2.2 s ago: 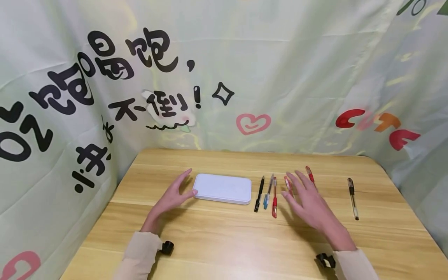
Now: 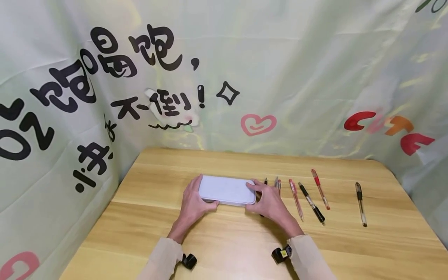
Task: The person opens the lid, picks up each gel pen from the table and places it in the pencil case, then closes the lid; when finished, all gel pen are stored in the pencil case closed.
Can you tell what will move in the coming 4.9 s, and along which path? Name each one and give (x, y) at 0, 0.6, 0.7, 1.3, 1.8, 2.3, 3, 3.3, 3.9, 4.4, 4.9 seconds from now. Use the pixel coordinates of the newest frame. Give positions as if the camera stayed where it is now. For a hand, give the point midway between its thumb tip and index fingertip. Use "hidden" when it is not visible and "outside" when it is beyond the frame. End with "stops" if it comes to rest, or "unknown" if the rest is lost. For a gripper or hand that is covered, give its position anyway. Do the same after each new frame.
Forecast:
clear gel pen with black cap: (361, 204) (361, 204) (361, 204) (361, 204) (361, 204) (361, 204) (361, 204) (361, 204) (361, 204) (367, 202) (341, 185)
right hand: (251, 195) (250, 195) (251, 195) (259, 177) (258, 181) (257, 182) (286, 169) (317, 167) (365, 188) (370, 202) (346, 186)

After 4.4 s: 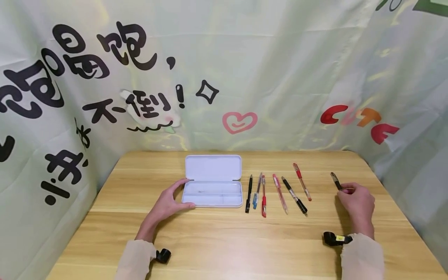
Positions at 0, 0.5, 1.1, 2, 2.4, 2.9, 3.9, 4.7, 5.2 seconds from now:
clear gel pen with black cap: (342, 191) (318, 176) (277, 173) (223, 183) (213, 190) stops
right hand: (348, 190) (325, 177) (282, 173) (229, 184) (218, 190) (217, 189) (267, 173) (305, 174) (308, 184)

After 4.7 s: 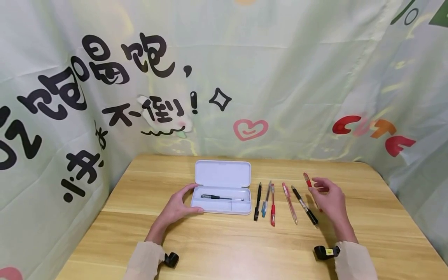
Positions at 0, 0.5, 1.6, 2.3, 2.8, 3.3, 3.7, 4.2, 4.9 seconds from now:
clear gel pen with red cap: (311, 189) (312, 190) (284, 184) (239, 185) (224, 193) stops
right hand: (316, 184) (319, 195) (292, 188) (246, 186) (233, 193) (233, 195) (248, 189) (284, 186) (304, 201)

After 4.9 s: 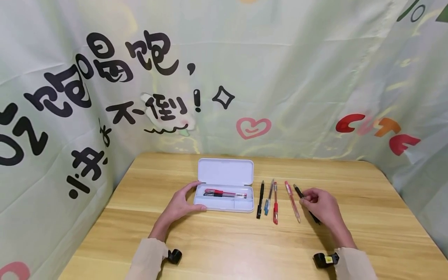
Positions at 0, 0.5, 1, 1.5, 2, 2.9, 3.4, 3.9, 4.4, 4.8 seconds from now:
black retractable gel pen: (306, 202) (304, 191) (280, 189) (245, 184) (229, 188) stops
pink gel pen: (293, 201) (293, 201) (293, 201) (293, 201) (293, 201) (292, 198) (291, 196) (294, 199) (269, 192) (242, 185)
right hand: (307, 200) (305, 189) (285, 190) (251, 185) (234, 189) (263, 186) (296, 196) (302, 204) (278, 196) (252, 190)

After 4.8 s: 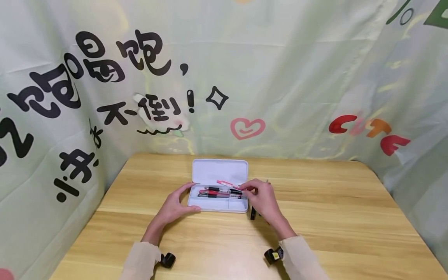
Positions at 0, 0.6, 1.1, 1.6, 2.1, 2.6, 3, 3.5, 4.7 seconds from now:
pink gel pen: (237, 187) (220, 194) stops
clear gel pen with red cap: (267, 208) (267, 208) (267, 208) (267, 208) (271, 203) (275, 199) (272, 194) (260, 188) (222, 191)
right hand: (246, 191) (229, 195) (231, 193) (261, 188) (274, 200) (281, 202) (278, 195) (266, 191) (229, 192)

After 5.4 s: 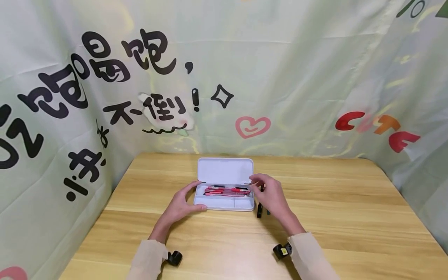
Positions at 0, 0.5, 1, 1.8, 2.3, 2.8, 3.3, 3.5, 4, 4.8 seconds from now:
blue gel pen: (269, 198) (269, 197) (273, 193) (249, 186) (232, 185) stops
solid black gel pen: (260, 209) (260, 209) (260, 209) (260, 209) (260, 209) (260, 209) (260, 209) (260, 209) (260, 209) (268, 202)
right hand: (254, 184) (273, 194) (281, 201) (259, 193) (243, 189) (240, 188) (253, 185) (262, 187) (271, 194) (273, 203)

